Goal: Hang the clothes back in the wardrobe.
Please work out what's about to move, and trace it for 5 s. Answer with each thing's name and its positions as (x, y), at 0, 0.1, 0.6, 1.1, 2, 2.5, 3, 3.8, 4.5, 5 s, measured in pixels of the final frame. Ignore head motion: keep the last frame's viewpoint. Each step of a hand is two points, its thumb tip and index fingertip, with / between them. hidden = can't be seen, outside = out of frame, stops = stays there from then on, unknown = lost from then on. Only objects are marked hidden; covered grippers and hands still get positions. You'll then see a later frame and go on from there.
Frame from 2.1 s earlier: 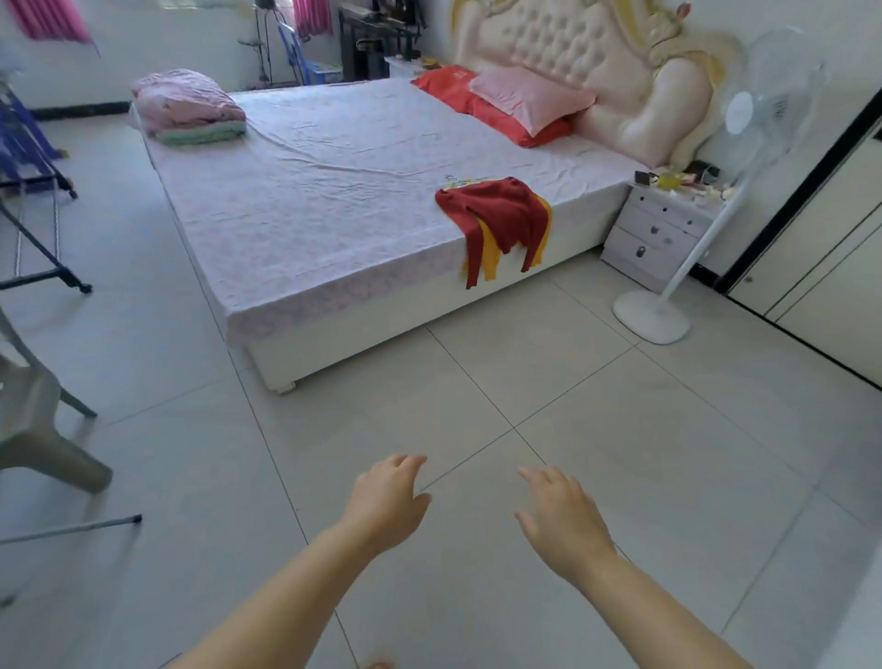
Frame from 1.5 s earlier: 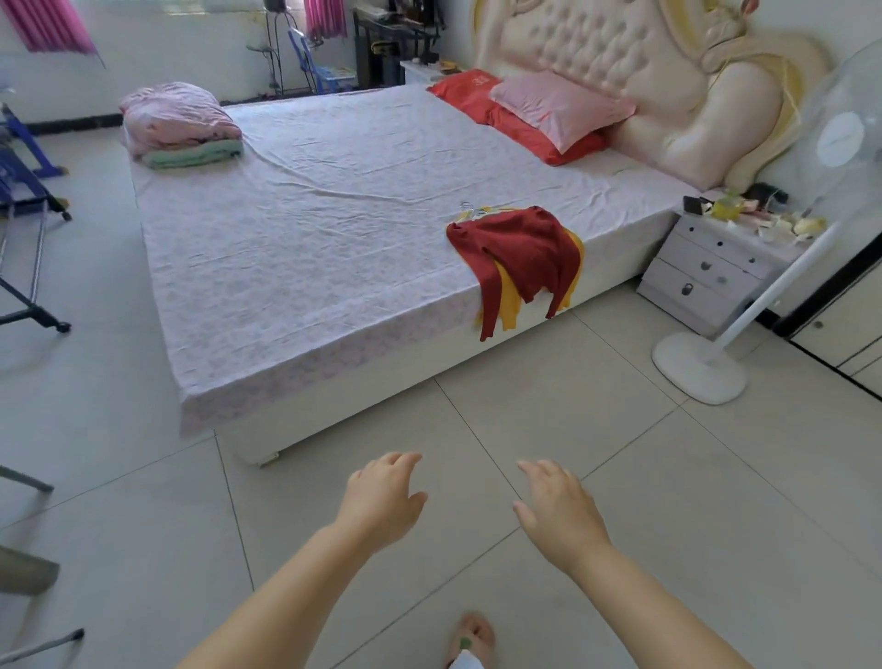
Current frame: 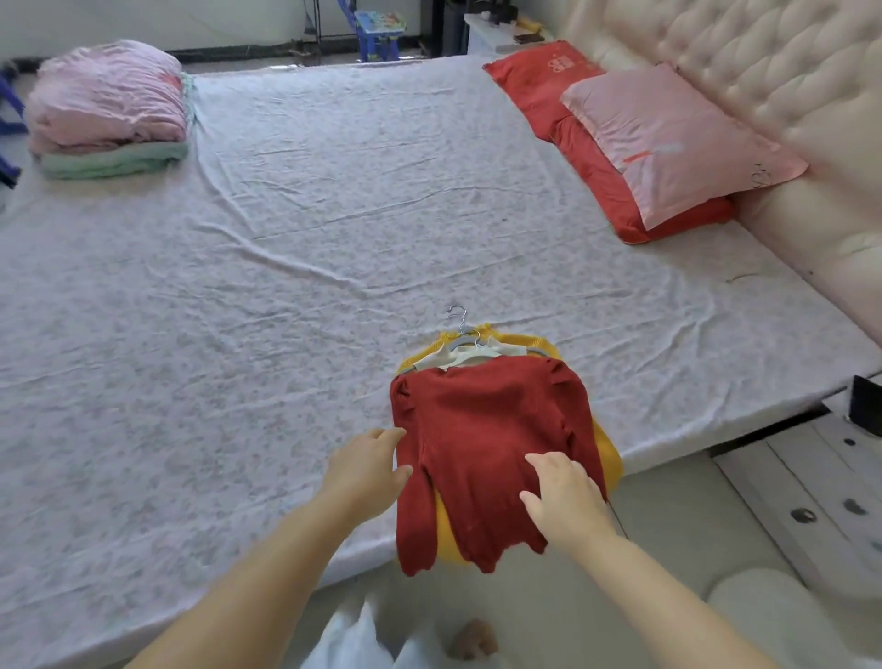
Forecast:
red ribbed sweater on hanger: (489, 441) (489, 441) (489, 441) (483, 418) (487, 394) (412, 481) outside hidden hidden hidden
left hand: (410, 457)/(404, 419) (421, 436)/(414, 403) (436, 367)/(427, 348) (442, 362)/(434, 349) (442, 348)/(434, 327) (314, 495)/(292, 474) unknown
right hand: (518, 482)/(525, 442) (520, 453)/(525, 420) (501, 369)/(502, 351) (482, 350)/(484, 347) (482, 343)/(476, 318) (371, 427)/(343, 418) unknown

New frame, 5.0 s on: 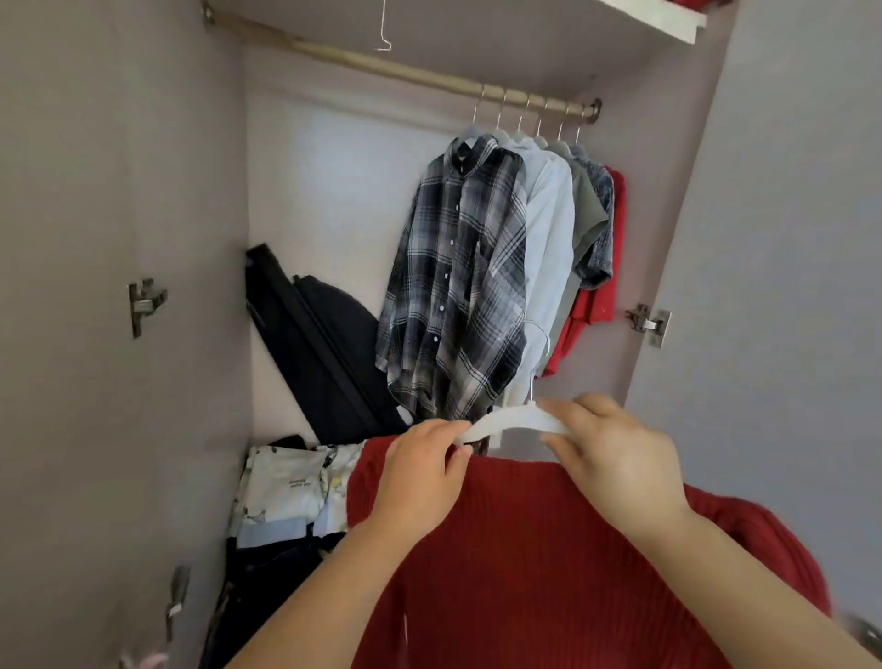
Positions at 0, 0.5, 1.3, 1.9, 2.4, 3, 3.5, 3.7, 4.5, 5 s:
red ribbed sweater on hanger: (531, 579) (483, 377) (453, 215) (444, 223) (459, 249) (459, 249) hidden hidden hidden hidden
left hand: (467, 441)/(471, 417) (428, 288)/(428, 270) (378, 182)/(379, 160) (378, 194)/(378, 172) (353, 278)/(349, 259) (278, 508)/(252, 498) outside outside unknown
right hand: (547, 444)/(542, 409) (473, 261)/(472, 248) (464, 111)/(458, 106) (455, 138)/(450, 128) (381, 284)/(374, 265) (310, 481)/(291, 470) outside outside unknown

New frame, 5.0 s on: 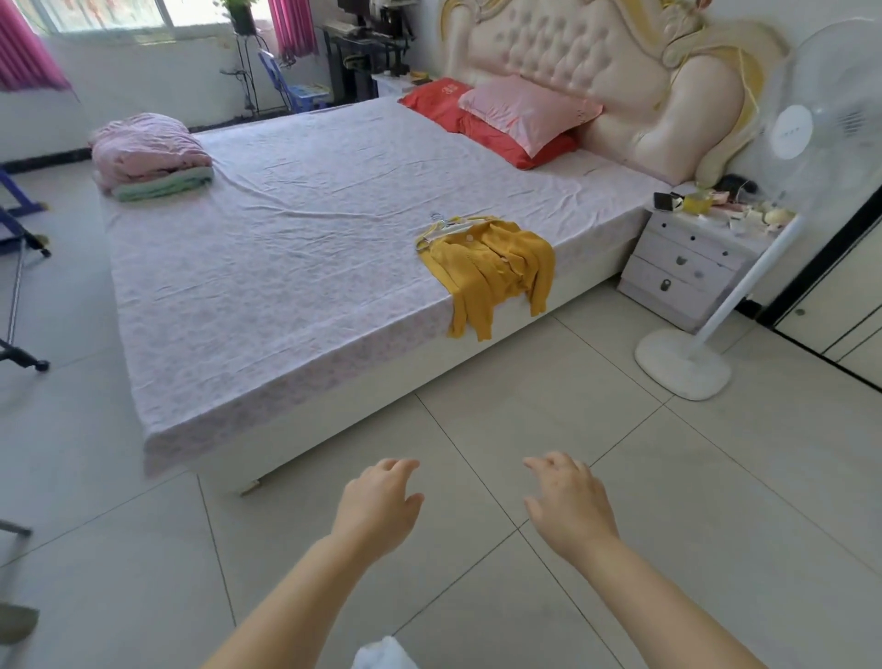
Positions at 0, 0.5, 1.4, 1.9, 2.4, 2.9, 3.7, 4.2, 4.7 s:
yellow buttoned top with white neck on hanger: (489, 266) (489, 266) (489, 266) (489, 266) (474, 273) (475, 272) (473, 213) (471, 215) (419, 284)
left hand: (419, 483)/(417, 449) (448, 307)/(447, 293) (468, 198)/(459, 195) (449, 189)/(442, 187) (437, 213)/(429, 212) (434, 221)/(426, 219) (438, 166)/(433, 165) (437, 181)/(435, 180) (415, 224)/(405, 220)
right hand: (523, 485)/(520, 447) (525, 309)/(527, 290) (510, 195)/(506, 186) (479, 185)/(474, 180) (458, 210)/(450, 212) (451, 215)/(448, 216) (469, 162)/(460, 136) (458, 156)/(450, 144) (398, 183)/(390, 174)

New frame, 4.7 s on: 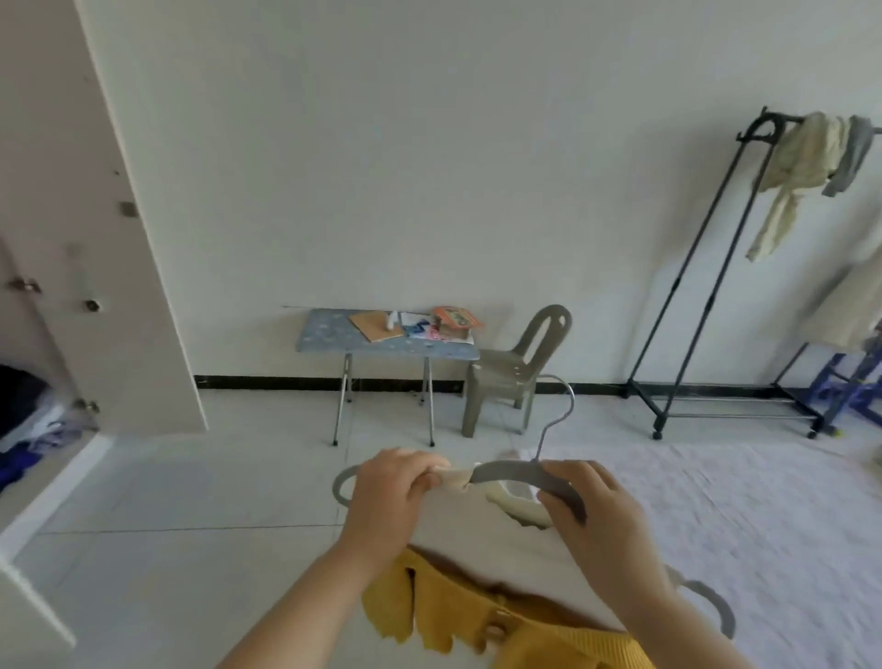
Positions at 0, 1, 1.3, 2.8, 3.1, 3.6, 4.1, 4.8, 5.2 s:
yellow buttoned top with white neck on hanger: (496, 607) (177, 318) (113, 285) outside outside outside outside outside hidden
left hand: (434, 465)/(451, 463) (52, 234)/(53, 224) outside outside outside outside outside outside outside
right hand: (542, 493)/(536, 468) (150, 215)/(136, 195) (70, 186)/(55, 170) outside outside outside outside outside outside

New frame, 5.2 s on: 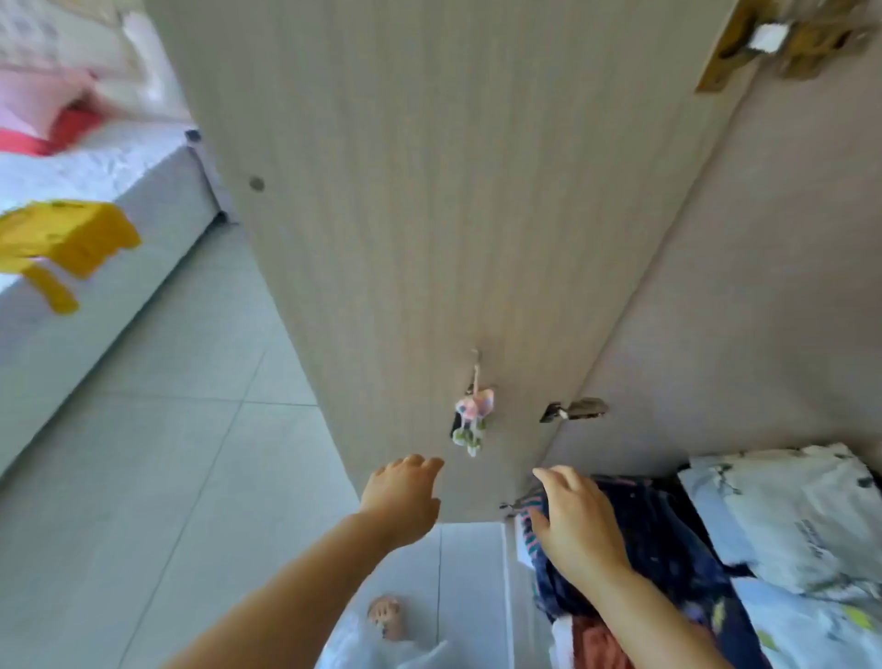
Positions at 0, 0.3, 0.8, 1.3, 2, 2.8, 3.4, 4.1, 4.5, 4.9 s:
yellow ribbed high-neck sweater on hanger: (62, 241) (62, 241) (62, 241) (62, 241) (62, 241) (62, 241) (62, 241) (67, 268) (52, 247) (9, 211)
left hand: (438, 489)/(441, 448) (243, 512)/(240, 469) outside outside outside outside outside outside outside outside
right hand: (529, 501)/(528, 460) (337, 484)/(333, 451) (86, 415)/(81, 391) (27, 328)/(22, 311) (4, 229)/(3, 220) (14, 162)/(10, 160) outside outside outside outside

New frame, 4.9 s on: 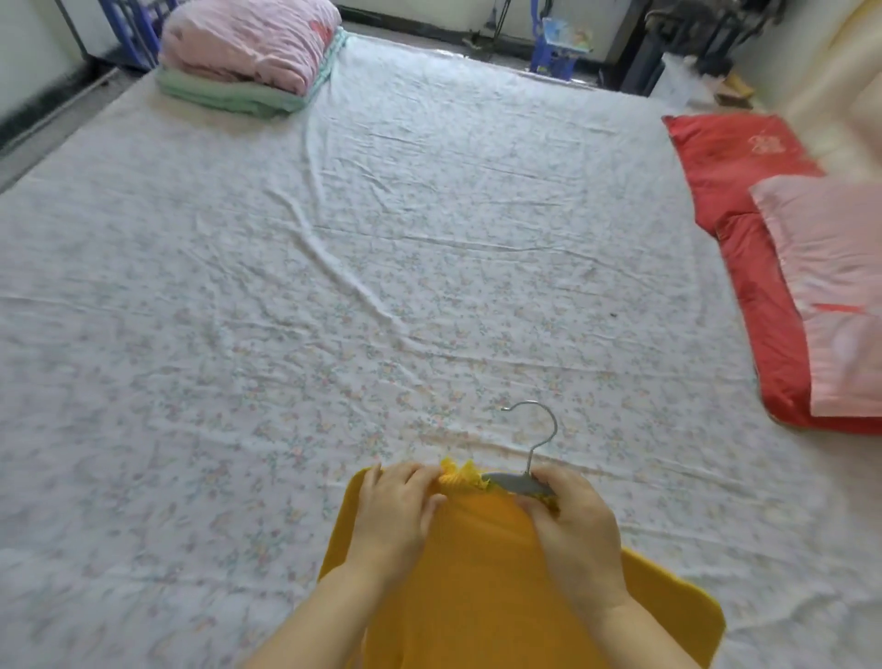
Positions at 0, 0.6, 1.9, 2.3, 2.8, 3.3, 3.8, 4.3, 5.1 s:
yellow ribbed high-neck sweater on hanger: (482, 593) outside hidden hidden hidden hidden hidden hidden hidden
left hand: (440, 484)/(444, 459) outside unknown
right hand: (517, 497)/(517, 482) outside unknown

